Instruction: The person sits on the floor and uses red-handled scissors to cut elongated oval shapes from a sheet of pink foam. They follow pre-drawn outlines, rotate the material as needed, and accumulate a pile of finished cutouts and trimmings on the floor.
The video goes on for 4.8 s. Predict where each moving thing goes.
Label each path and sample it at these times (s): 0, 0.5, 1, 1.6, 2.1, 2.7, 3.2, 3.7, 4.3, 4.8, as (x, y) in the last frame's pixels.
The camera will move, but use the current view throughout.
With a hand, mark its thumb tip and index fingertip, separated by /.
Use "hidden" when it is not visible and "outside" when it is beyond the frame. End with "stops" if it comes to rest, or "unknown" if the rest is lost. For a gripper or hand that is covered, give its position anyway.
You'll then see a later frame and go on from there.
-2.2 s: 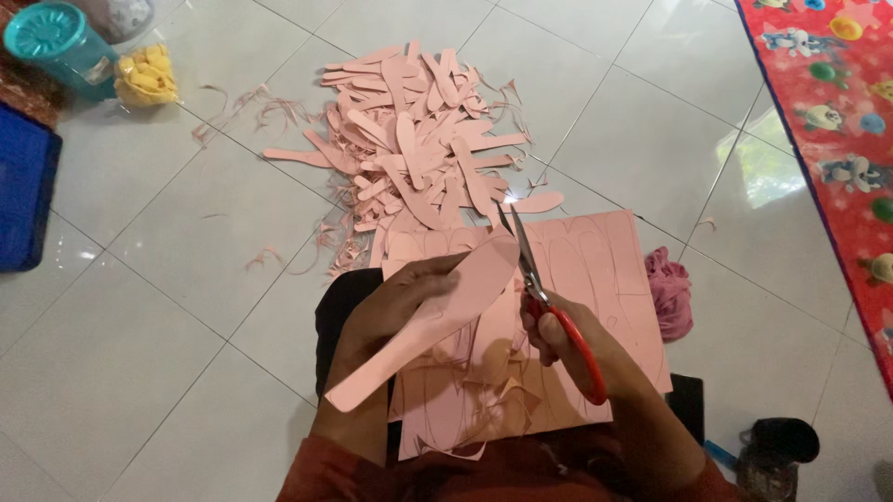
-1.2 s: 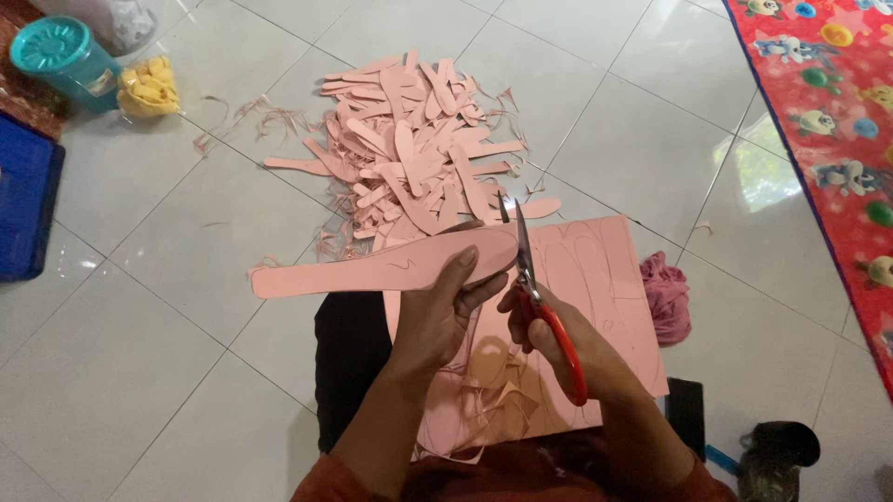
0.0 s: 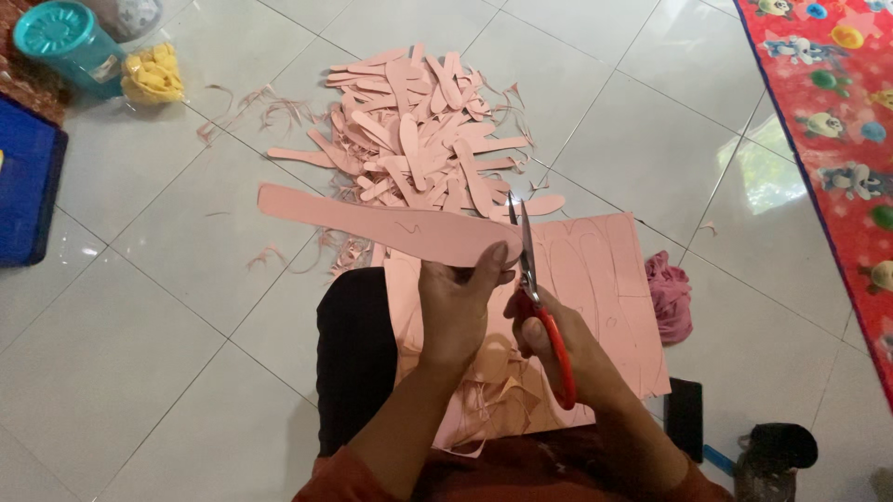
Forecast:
red-handled scissors: (533, 296) (535, 289) (534, 293) (533, 296) (535, 296) (532, 294) (533, 293) (534, 277) (534, 302) (532, 303)
pink foam oval cutout: (398, 229) (401, 213) (409, 190) (415, 177) (416, 175) (427, 172) (441, 171) (469, 198) (475, 208) (475, 208)
left hand: (499, 246)/(495, 240) (498, 244)/(498, 241) (487, 238)/(472, 229) (494, 245)/(473, 229) (495, 242)/(474, 228) (497, 253)/(480, 231) (499, 258)/(484, 232) (481, 243)/(461, 207) (489, 253)/(474, 214) (483, 247)/(470, 212)
right hand: (526, 316)/(510, 314) (532, 307)/(514, 308) (531, 308)/(527, 327) (532, 320)/(520, 322) (535, 320)/(531, 329) (527, 312)/(518, 326) (527, 312)/(523, 326) (526, 299)/(515, 293) (523, 324)/(506, 307) (522, 312)/(511, 327)

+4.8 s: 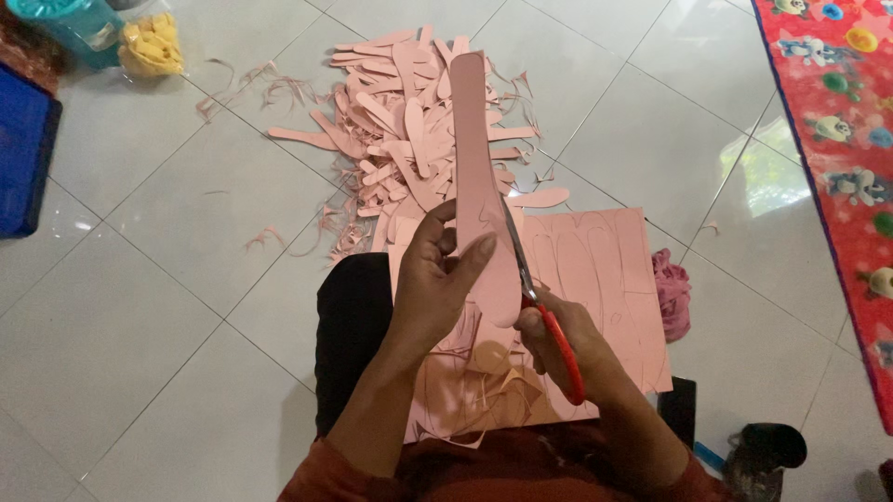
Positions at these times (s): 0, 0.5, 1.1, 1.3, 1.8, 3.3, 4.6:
red-handled scissors: (532, 296) (532, 298) (533, 298) (541, 295) (551, 296) (541, 253) (523, 253)
pink foam oval cutout: (479, 198) (484, 226) (482, 226) (501, 239) (519, 254) (534, 296) (540, 315)
left hand: (486, 238)/(474, 202) (487, 242)/(472, 201) (489, 243)/(474, 197) (505, 255)/(484, 193) (519, 267)/(502, 206) (521, 255)/(504, 207) (499, 243)/(478, 196)
right hand: (521, 304)/(509, 319) (530, 320)/(521, 298) (533, 312)/(523, 306) (541, 314)/(524, 282) (521, 306)/(513, 272) (516, 295)/(504, 266) (518, 313)/(515, 276)

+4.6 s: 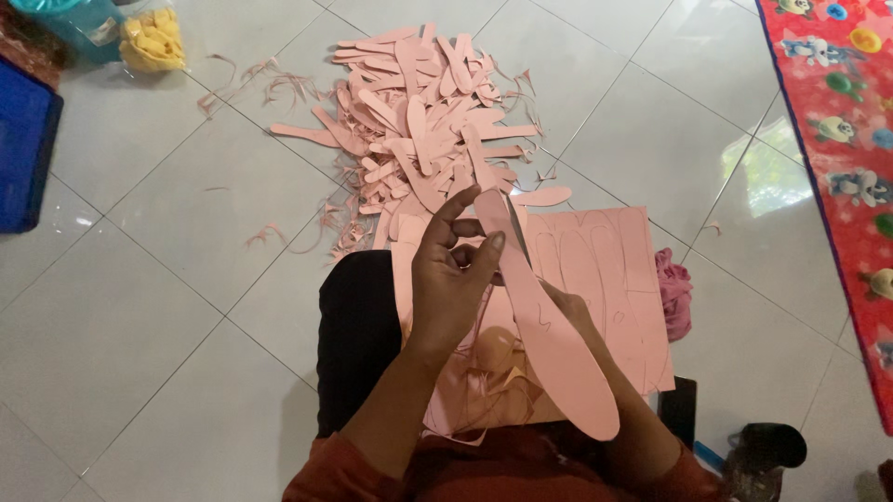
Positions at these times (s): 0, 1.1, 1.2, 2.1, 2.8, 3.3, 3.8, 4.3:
red-handled scissors: (525, 251) (545, 279) (542, 275) (545, 274) (547, 283) (549, 290) (554, 268) (569, 251)
pink foam oval cutout: (541, 314) (544, 344) (537, 347) (485, 343) (444, 342) (423, 341) (444, 319) (515, 96)
left hand: (501, 241)/(480, 194) (517, 255)/(508, 208) (517, 256)/(508, 207) (504, 257)/(506, 223) (493, 270)/(506, 239) (480, 276)/(491, 256) (481, 247)/(482, 234) (517, 242)/(471, 181)
right hand: (518, 311)/(516, 275) (526, 286)/(512, 265) (523, 292)/(514, 266) (530, 287)/(522, 287) (538, 302)/(542, 307) (544, 310)/(560, 322) (548, 272)/(548, 307) (556, 254)/(548, 283)

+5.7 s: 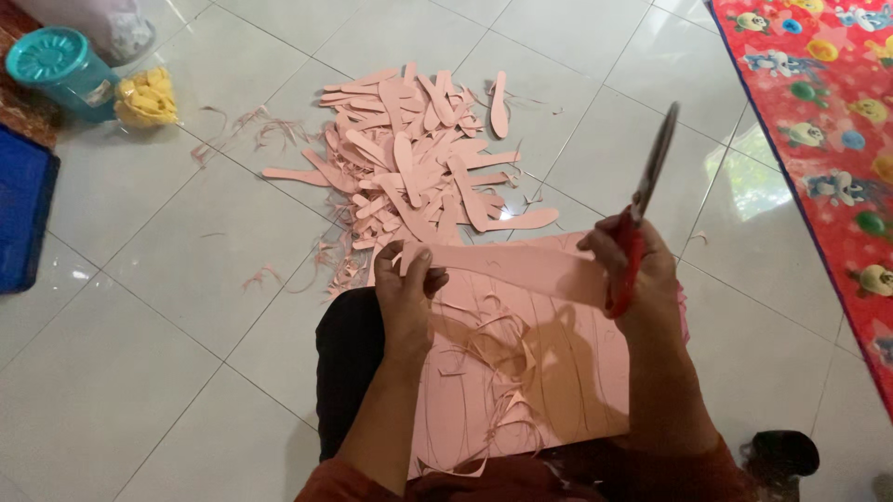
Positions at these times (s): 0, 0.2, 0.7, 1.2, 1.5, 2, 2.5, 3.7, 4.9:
red-handled scissors: (633, 216) (654, 221) (528, 309) (518, 317) (519, 315) (521, 317) (520, 318) (526, 317) (539, 306)
pink foam strip with drawn outline: (509, 264) (507, 226) (400, 192) (388, 246) (394, 248) (401, 230) (405, 193) (456, 170) (480, 191)
left hand: (427, 252)/(406, 242) (432, 257)/(415, 252) (467, 262)/(451, 242) (482, 264)/(473, 262) (490, 268)/(478, 263) (491, 265)/(475, 254) (481, 263)/(448, 231) (493, 265)/(473, 219) (510, 279)/(492, 235)
right hand: (595, 240)/(602, 233) (627, 232)/(615, 228) (516, 330)/(496, 303) (507, 336)/(491, 322) (502, 334)/(493, 317) (511, 330)/(505, 341) (511, 336)/(512, 349) (516, 332)/(502, 332) (530, 310)/(523, 332)

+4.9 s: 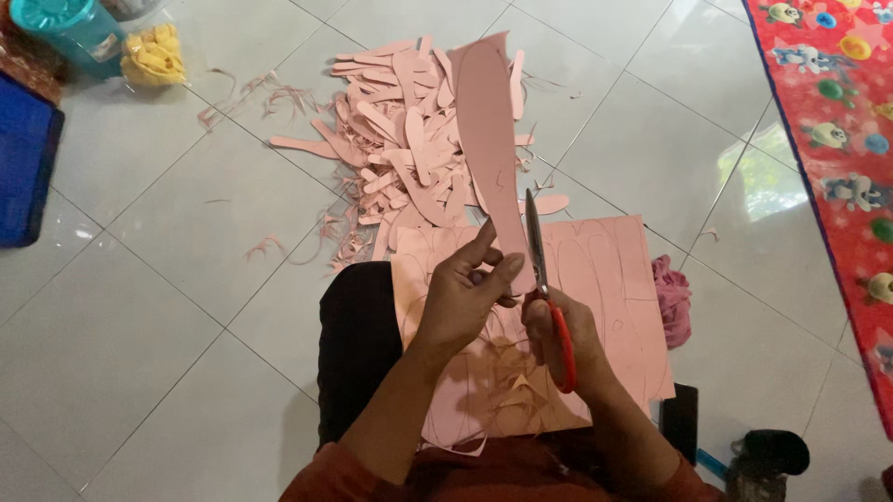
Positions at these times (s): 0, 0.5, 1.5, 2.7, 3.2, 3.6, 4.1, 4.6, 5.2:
pink foam strip with drawn outline: (495, 170) (476, 225) (508, 316) (499, 330) (484, 338) (473, 340) (460, 332) (431, 267) (418, 253)
left hand: (517, 263)/(501, 218) (469, 211)/(461, 180) (499, 259)/(487, 219) (510, 276)/(509, 232) (503, 280)/(503, 233) (500, 285)/(502, 238) (489, 280)/(502, 238) (509, 242)/(519, 239) (499, 247)/(506, 241)
right hand: (535, 296)/(526, 317) (520, 325)/(526, 330) (527, 322)/(521, 316) (541, 312)/(532, 311) (553, 313)/(524, 304) (556, 320)/(534, 304) (556, 314)/(555, 322) (547, 293)/(513, 291) (552, 312)/(523, 313)

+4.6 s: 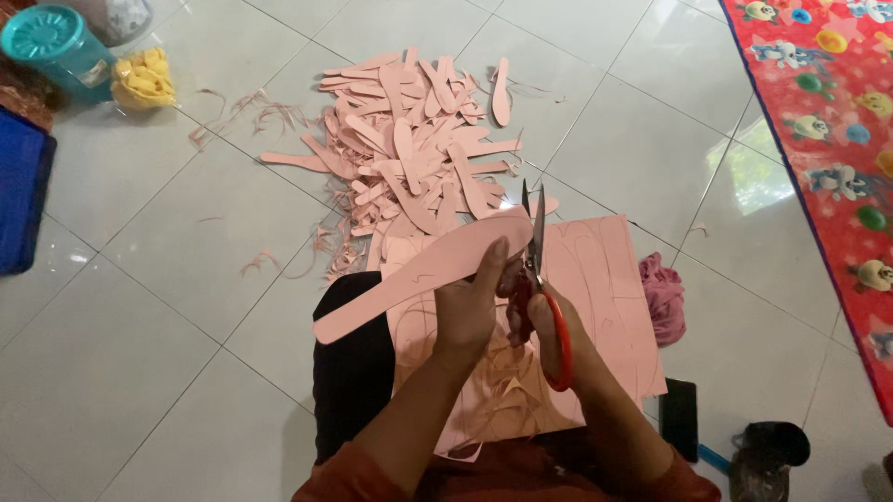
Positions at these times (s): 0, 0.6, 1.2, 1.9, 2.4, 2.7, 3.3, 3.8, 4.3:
red-handled scissors: (536, 282) (537, 291) (530, 298) stops
pink foam strip with drawn outline: (423, 275) (409, 262) (404, 214) (407, 213) (408, 200) (412, 196) (431, 192) (432, 193) (442, 195)
left hand: (499, 247)/(509, 243) (489, 252)/(496, 246) (477, 242)/(471, 233) (489, 251)/(477, 237) (483, 250)/(473, 239) (485, 253)/(473, 242) (494, 256)/(485, 244) stops
right hand: (538, 296)/(506, 296) (544, 314)/(517, 316) (525, 323)/(514, 327) (539, 325)/(514, 320) (523, 326)/(514, 323) (522, 320)/(523, 333) (523, 333)/(511, 313) (524, 323)/(525, 332) (522, 312)/(523, 332)

